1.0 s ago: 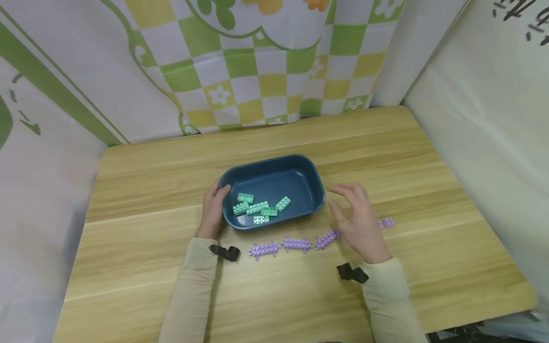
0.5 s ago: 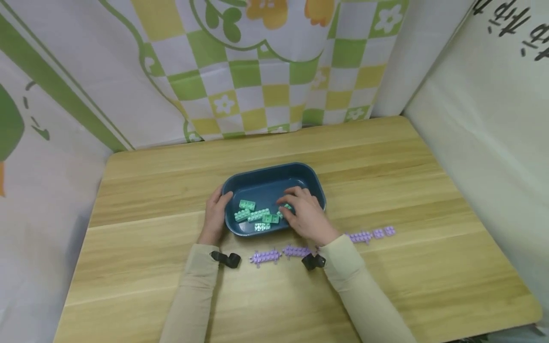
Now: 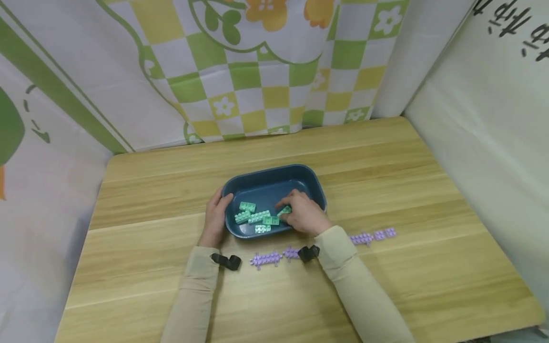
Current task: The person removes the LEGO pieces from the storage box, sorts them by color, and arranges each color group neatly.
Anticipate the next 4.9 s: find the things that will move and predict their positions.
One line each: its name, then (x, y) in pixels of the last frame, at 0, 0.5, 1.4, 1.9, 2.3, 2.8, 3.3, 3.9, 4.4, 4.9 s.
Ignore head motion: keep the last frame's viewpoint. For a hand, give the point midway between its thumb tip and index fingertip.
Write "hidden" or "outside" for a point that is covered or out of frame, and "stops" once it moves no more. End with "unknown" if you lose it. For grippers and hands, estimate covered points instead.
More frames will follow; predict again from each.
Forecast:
mint green LEGO brick: (285, 211) (284, 211) (281, 210) (280, 206) (280, 204) (279, 203) (279, 202) (279, 203) (279, 197) (285, 201)
right hand: (282, 212) (281, 210) (281, 212) (281, 206) (281, 204) (281, 203) (281, 203) (280, 203) (280, 195) (288, 201)

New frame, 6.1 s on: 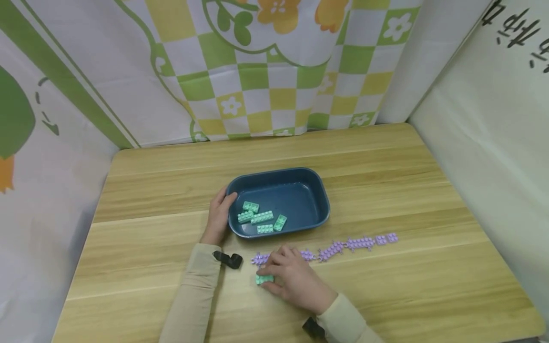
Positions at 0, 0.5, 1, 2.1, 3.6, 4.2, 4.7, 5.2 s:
long mint green LEGO brick: (262, 217) (262, 217) (262, 217) (262, 217) (266, 207) (267, 207) (268, 212) (269, 215)
right hand: (264, 280) (262, 283) (262, 280) (279, 211) (271, 217) stops

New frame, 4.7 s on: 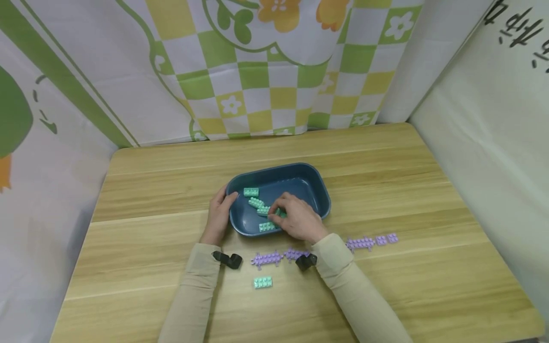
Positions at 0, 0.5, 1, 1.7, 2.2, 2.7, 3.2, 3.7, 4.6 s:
long mint green LEGO brick: (268, 212) (269, 215) (269, 214) (273, 210) (278, 203) (286, 217) (291, 249) (291, 268) (288, 274)
right hand: (274, 217) (273, 215) (273, 215) (276, 206) (281, 201) (288, 218) (292, 248) (290, 269) (288, 276)

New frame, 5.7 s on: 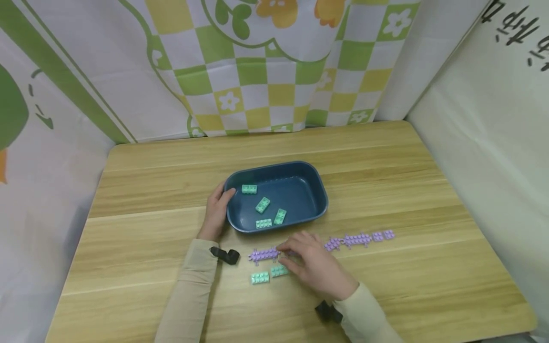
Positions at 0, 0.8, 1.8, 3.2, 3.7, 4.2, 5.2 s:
mint green LEGO brick: (262, 205) (262, 205) (262, 207) (265, 194) (290, 204) (290, 228) (301, 242)
right hand: (282, 256) (258, 201) (261, 209) (265, 192) (284, 202) (286, 228) (297, 244)

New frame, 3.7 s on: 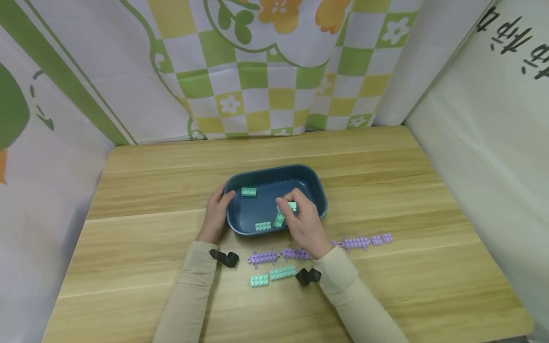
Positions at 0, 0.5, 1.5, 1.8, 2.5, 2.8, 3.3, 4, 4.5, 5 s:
mint green LEGO brick: (290, 207) (290, 231) (300, 245) (302, 257) (302, 263) (303, 263) (307, 259) (307, 264) stops
right hand: (284, 205) (286, 230) (297, 246) (298, 259) (299, 266) (300, 265) (303, 261) (304, 265) (301, 248) (281, 218)

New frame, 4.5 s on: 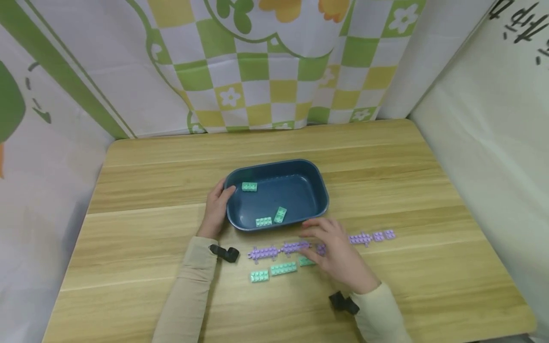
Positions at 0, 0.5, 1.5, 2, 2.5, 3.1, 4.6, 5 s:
mint green LEGO brick: (280, 214) (280, 214) (286, 210) (291, 200) (297, 189) (304, 192) (323, 218) (327, 227)
right hand: (302, 245) (281, 214) (281, 210) (282, 197) (286, 188) (299, 182) (316, 222) (321, 230)

